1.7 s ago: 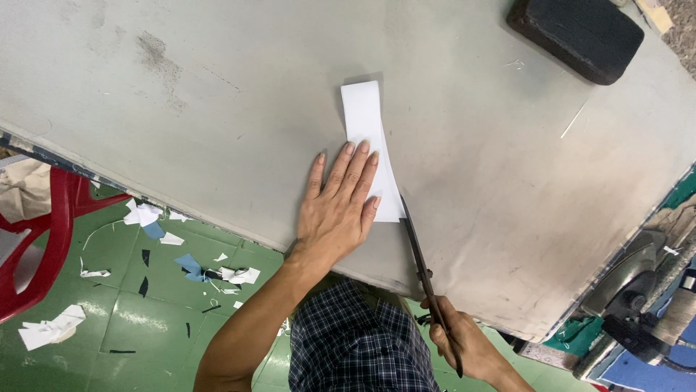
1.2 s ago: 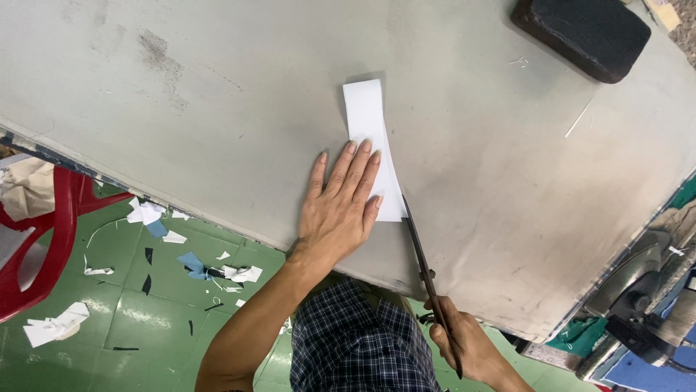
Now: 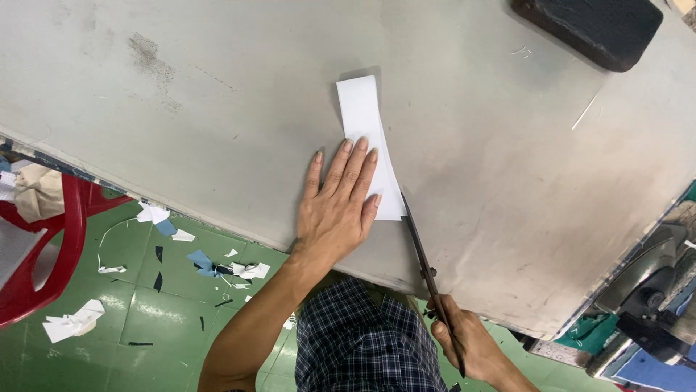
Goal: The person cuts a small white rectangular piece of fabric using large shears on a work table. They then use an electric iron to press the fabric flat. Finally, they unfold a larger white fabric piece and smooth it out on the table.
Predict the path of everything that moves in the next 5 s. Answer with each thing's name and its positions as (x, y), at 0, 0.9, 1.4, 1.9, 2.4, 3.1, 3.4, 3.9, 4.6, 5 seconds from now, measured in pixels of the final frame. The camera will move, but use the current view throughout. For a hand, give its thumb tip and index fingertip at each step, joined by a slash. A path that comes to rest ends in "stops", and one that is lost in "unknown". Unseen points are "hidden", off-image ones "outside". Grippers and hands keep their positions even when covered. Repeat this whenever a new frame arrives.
small white fabric strip: (368, 147) (367, 145) (368, 148) (368, 147) (368, 146) (367, 147) (367, 148) (368, 147) (362, 166) (378, 186)
large dark shears: (431, 279) (430, 279) (428, 266) (422, 258) (420, 258) (421, 255) (420, 256) (420, 256) (483, 247) (527, 275)
left hand: (380, 193)/(375, 148) (380, 193)/(375, 149) (379, 193)/(375, 148) (379, 195)/(374, 148) (378, 194)/(374, 148) (377, 195)/(374, 149) (377, 193)/(373, 149) (378, 193)/(375, 149) (351, 201)/(325, 156) (406, 146)/(394, 133)
right hand: (433, 324)/(426, 311) (431, 322)/(426, 311) (431, 310)/(427, 308) (426, 303)/(417, 295) (422, 301)/(416, 297) (422, 299)/(418, 291) (421, 299)/(416, 294) (422, 299)/(414, 293) (462, 281)/(457, 275) (504, 302)/(494, 298)

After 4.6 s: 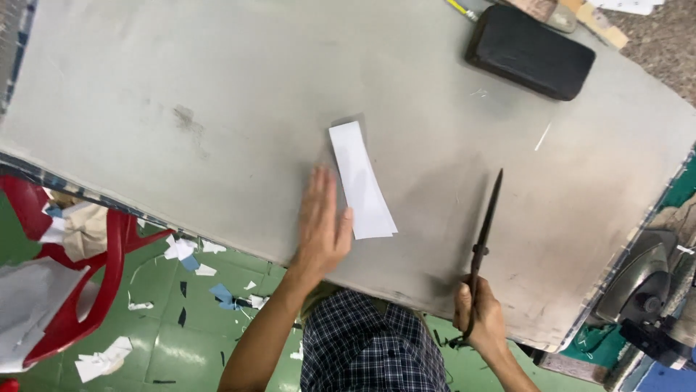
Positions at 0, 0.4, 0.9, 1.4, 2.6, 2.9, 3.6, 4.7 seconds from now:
small white fabric strip: (360, 181) (385, 205) (587, 54) outside stops
large dark shears: (478, 256) (528, 287) (539, 293) (581, 232) (569, 198) (632, 194) (534, 109) (511, 31)
black rectangular block: (531, 52) (531, 52) (531, 52) (531, 52) outside stops
left hand: (351, 211)/(328, 173) (398, 163)/(388, 152) outside (476, 242)/(476, 195) (599, 52)/outside (570, 178)/(585, 141) outside unknown
right hand: (459, 288)/(457, 284) (502, 309)/(494, 308) (509, 315)/(509, 313) (552, 256)/(567, 245) (525, 222)/(542, 222) (584, 212)/(596, 216) (545, 160)/(541, 134) (634, 349)/(683, 369)

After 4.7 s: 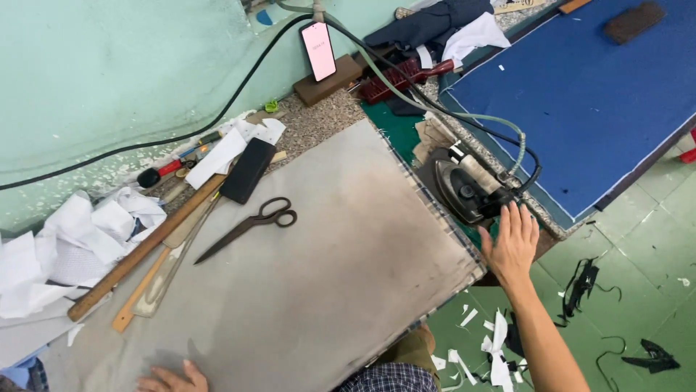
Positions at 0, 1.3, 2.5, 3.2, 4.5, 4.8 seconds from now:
electric steam iron: (468, 187) (423, 228) outside (377, 276) (385, 268) (371, 270)
right hand: (481, 231)/(504, 209) (411, 219)/(428, 205) outside/(202, 388) (363, 269)/(374, 256) (372, 259)/(382, 242) (363, 266)/(370, 247)

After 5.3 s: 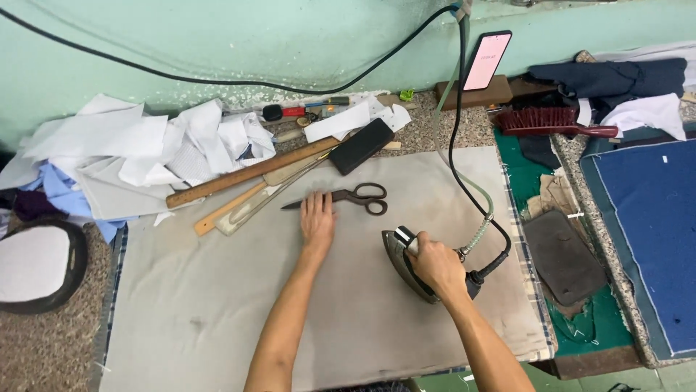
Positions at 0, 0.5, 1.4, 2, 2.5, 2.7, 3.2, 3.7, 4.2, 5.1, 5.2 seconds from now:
large dark shears: (340, 196) (342, 179) stops
electric steam iron: (412, 265) (411, 255) (410, 256) (418, 259) (415, 270) (403, 289) (278, 343) (261, 343) (397, 307) (465, 274) (465, 274)
left hand: (335, 213)/(329, 196) (356, 203)/(354, 188) (358, 258)/(353, 235) (300, 286)/(279, 268) (232, 353)/(209, 343) outside (144, 344)/(128, 336) (224, 329)/(200, 309) (326, 311)/(308, 283) (392, 289)/(369, 268) (391, 289)/(369, 268)
right hand: (410, 259)/(422, 250) (412, 251)/(424, 244) (409, 247)/(424, 243) (409, 245)/(427, 235) (402, 258)/(422, 243) (389, 279)/(407, 267) (264, 349)/(280, 319) (251, 339)/(265, 322) (388, 290)/(402, 288) (457, 264)/(465, 256) (457, 265)/(466, 256)

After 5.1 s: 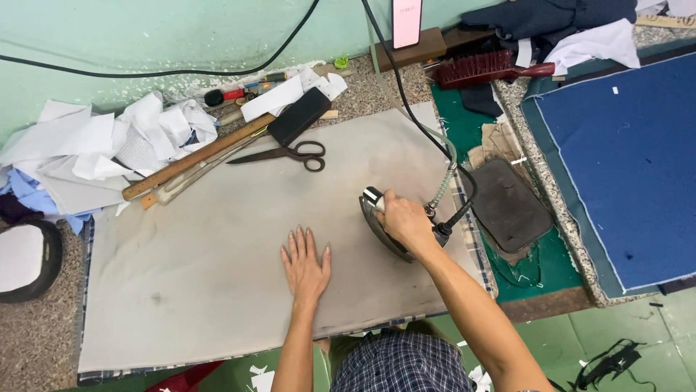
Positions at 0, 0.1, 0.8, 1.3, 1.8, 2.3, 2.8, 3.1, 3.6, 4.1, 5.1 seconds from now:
electric steam iron: (389, 224) (388, 224) (394, 235) (397, 236) (406, 235) (372, 265) (259, 292) (222, 291) (214, 293) (220, 291) (391, 253)
left hand: (328, 248)/(309, 231) (329, 248)/(309, 231) (329, 248)/(310, 231) (329, 248)/(310, 232) (327, 248)/(309, 232) (257, 269)/(247, 254) (129, 324)/(114, 317) (126, 328)/(109, 323) (127, 328)/(113, 323) (132, 322)/(111, 319) (267, 266)/(247, 244)
right hand: (379, 215)/(389, 207) (378, 216)/(389, 207) (387, 229)/(398, 221) (385, 231)/(399, 223) (381, 234)/(397, 221) (320, 280)/(331, 257) (170, 323)/(189, 298) (126, 324)/(147, 301) (118, 325)/(142, 303) (141, 302)/(166, 296) (375, 240)/(393, 244)

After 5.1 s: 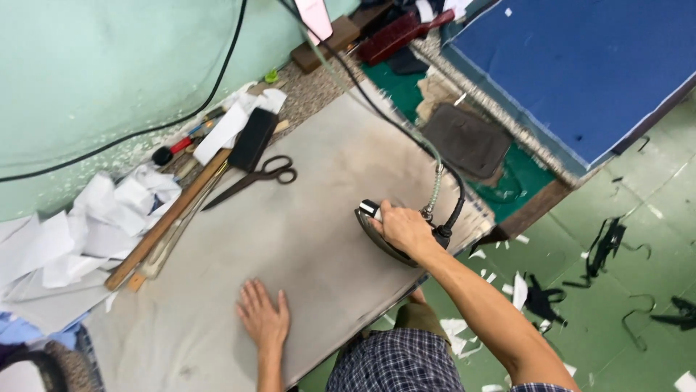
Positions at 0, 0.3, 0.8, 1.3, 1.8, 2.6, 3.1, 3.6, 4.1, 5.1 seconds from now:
electric steam iron: (388, 232) (428, 198) (470, 146) (477, 137) stops
large white patterned fabric: (125, 201) (125, 201) (125, 201) (125, 201) (125, 201) (112, 206) (147, 170) (255, 244) (259, 261) (267, 285)
left hand: (281, 291)/(253, 280) (302, 273)/(274, 266) (325, 265)/(297, 254) (320, 262)/(299, 253) (160, 342)/(142, 350) (155, 324)/(126, 323) (157, 324)/(135, 321) (165, 326)/(143, 322) (303, 284)/(269, 272) (317, 325)/(294, 302)
right hand: (371, 219)/(388, 216) (417, 174)/(428, 172) (456, 114)/(476, 106) (326, 293)/(308, 265) (211, 295)/(199, 283) (105, 226)/(123, 203) (168, 180)/(163, 146) (266, 301)/(254, 307) (400, 221)/(396, 213) (324, 281)/(320, 284)

